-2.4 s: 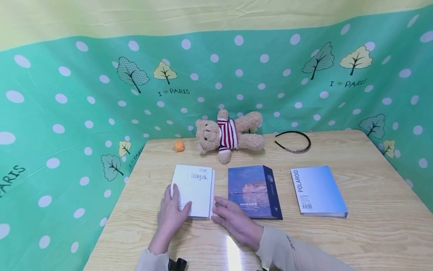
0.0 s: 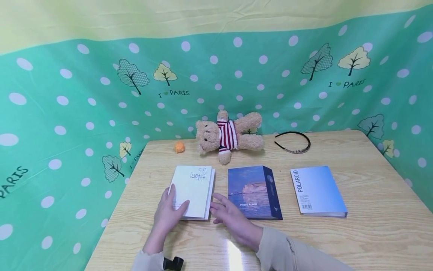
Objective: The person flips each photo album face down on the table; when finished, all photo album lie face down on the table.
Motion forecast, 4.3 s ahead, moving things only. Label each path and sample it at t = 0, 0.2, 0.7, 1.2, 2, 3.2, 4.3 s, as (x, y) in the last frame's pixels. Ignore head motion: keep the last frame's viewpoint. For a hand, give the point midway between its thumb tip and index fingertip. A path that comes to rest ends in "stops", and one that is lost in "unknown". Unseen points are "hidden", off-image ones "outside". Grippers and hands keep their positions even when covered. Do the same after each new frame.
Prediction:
left hand: (176, 194) (180, 195) (192, 197) unknown
right hand: (210, 203) (210, 203) (210, 202) (212, 200) (212, 200) (201, 213) (203, 210)

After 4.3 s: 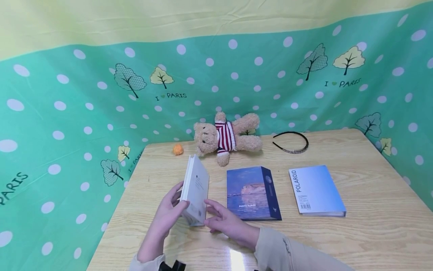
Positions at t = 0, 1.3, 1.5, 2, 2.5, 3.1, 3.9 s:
left hand: (184, 193) (169, 192) (168, 192) (170, 192) (175, 196) (177, 198) (179, 203)

